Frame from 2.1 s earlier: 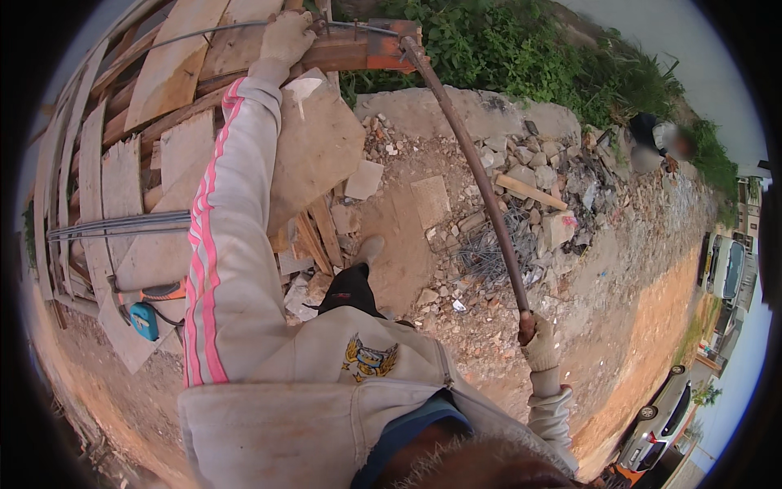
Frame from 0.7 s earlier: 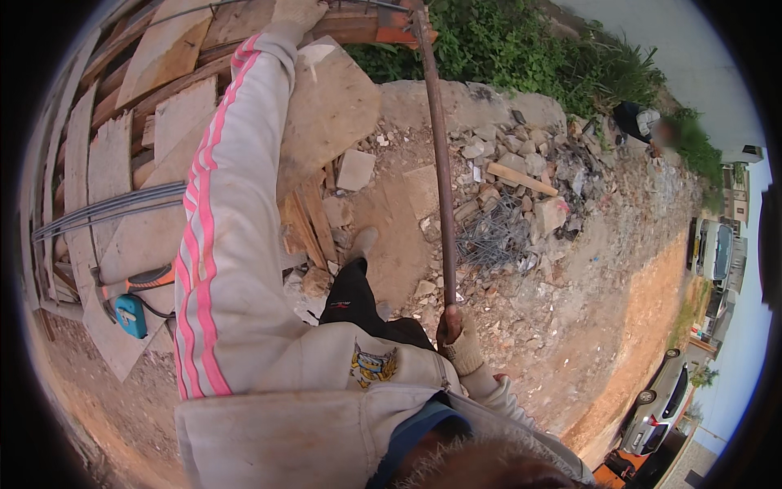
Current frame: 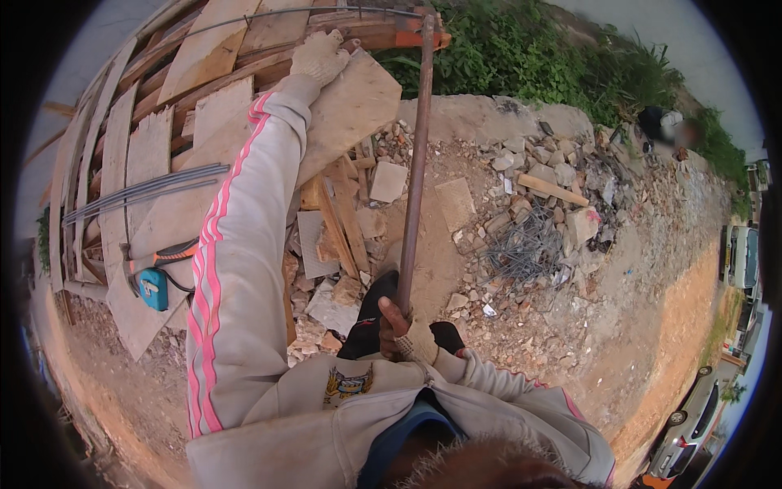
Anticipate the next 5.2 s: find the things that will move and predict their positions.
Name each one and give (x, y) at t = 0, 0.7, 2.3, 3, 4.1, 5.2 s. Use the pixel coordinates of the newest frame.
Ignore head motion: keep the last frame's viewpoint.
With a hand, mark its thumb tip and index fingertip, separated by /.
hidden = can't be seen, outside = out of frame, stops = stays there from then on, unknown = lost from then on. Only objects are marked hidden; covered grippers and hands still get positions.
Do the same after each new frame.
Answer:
rusty rebar bending lever: (418, 165) (463, 157) (609, 289) (629, 321) (602, 199) (574, 121)
steel rebar rod with hooked end: (287, 11) (306, 8) hidden (722, 200) (614, 79) (540, 14)
right hand: (381, 297)/(388, 319) (457, 298)/(467, 311) (591, 285)/(575, 301) (617, 317)/(610, 317) (589, 200)/(583, 210) (578, 131)/(581, 142)

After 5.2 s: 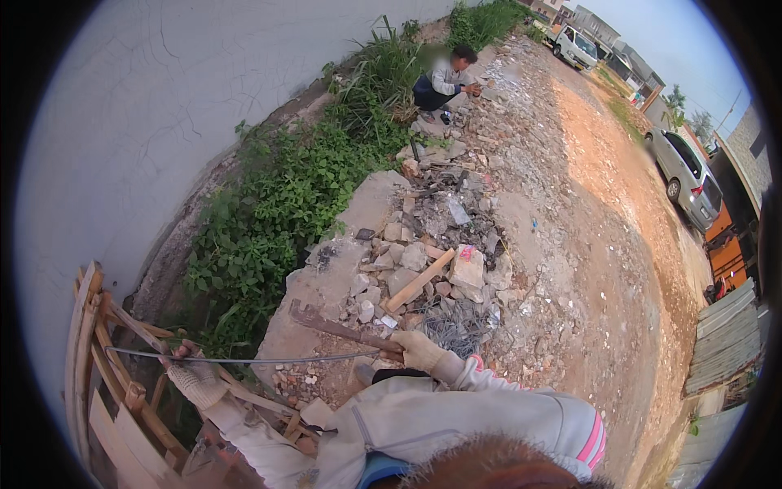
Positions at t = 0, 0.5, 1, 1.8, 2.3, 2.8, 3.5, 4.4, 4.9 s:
rusty rebar bending lever: (373, 341) (312, 306) (288, 315) (302, 328) (310, 326) (319, 315) (333, 297) (340, 356) (321, 358)
steel rebar rod with hooked end: (244, 361) (186, 374) (198, 411) (231, 412) (218, 433) (219, 429) (223, 419) (243, 425) (261, 412)
left hand: (159, 356)/(167, 340) (174, 446)/(175, 434) outside (192, 482)/(185, 486) (189, 453)/(170, 469) (191, 454)/(170, 472) (193, 452)/(171, 468) (195, 466)/(182, 472) (184, 457)/(173, 471)
right hand: (383, 353)/(396, 348) (328, 332)/(334, 328) (310, 337)/(317, 330) (319, 347)/(330, 337) (327, 352)/(340, 339) (340, 340)/(351, 328) (357, 326)/(369, 316) (341, 367)/(349, 358) (319, 373)/(331, 355)

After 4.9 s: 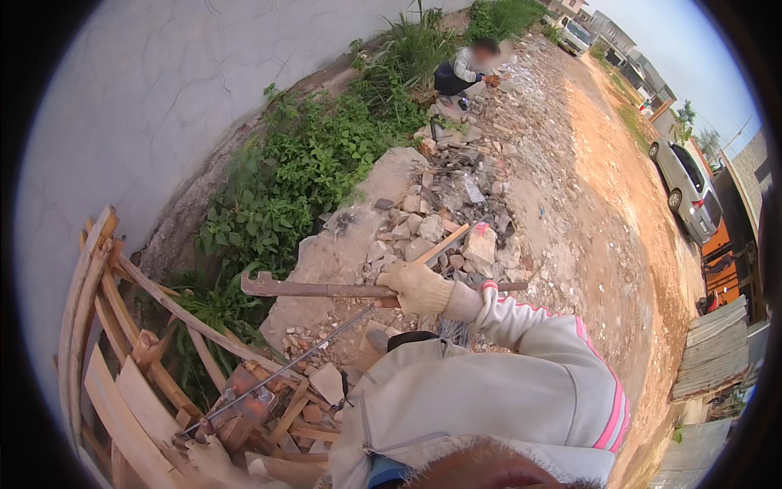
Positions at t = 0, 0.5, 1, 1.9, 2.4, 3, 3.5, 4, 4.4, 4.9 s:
rusty rebar bending lever: (379, 291) (332, 242) (284, 284) (264, 289) (271, 264) (285, 255) (329, 270) (334, 272) (330, 272) (325, 268)
steel rebar rod with hooked end: (287, 367) (296, 341) (286, 345) (288, 344) (298, 344) (304, 348) (324, 376) (312, 370) (311, 375) (306, 369)
left hand: (198, 420)/(183, 439) (210, 422)/(189, 438) (207, 418)/(194, 438) (206, 419)/(187, 438) (205, 420)/(181, 440) (203, 419)/(174, 439) (199, 410)/(175, 428) (196, 405)/(173, 419) (171, 415)/(156, 406) (170, 415)/(152, 399)
right hand: (377, 306)/(388, 289) (361, 247)/(358, 235) (294, 279)/(303, 257) (273, 281)/(266, 258) (293, 175)/(280, 173) (344, 168)/(331, 162) (435, 248)/(426, 238) (435, 239)/(424, 230) (431, 235)/(421, 227) (425, 227)/(415, 221)

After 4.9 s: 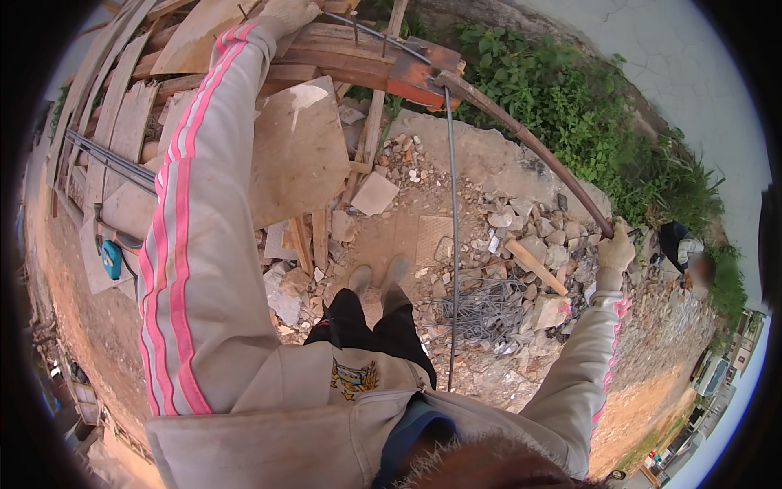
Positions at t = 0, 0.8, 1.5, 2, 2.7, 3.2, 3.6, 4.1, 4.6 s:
rusty rebar bending lever: (538, 147) (545, 166) (554, 192) (571, 228) (549, 211) (537, 225) (532, 231) (525, 220) (513, 240)
steel rebar rod with hooked end: (451, 144) (457, 161) (448, 183) (426, 258) (426, 190) (413, 172) (405, 179) (399, 176) (387, 173)
left hand: (313, 6)/outside (322, 3)/outside (334, 1)/outside (336, 9)/outside (335, 8)/outside (337, 2)/outside stops
right hand: (610, 238)/(612, 226) (592, 273)/(596, 267) (572, 314)/(579, 307) (571, 324)/(583, 317) (549, 345)/(559, 337) (524, 354)/(531, 351) (512, 358)/(520, 355) (511, 348)/(518, 345) (490, 359)/(497, 355)

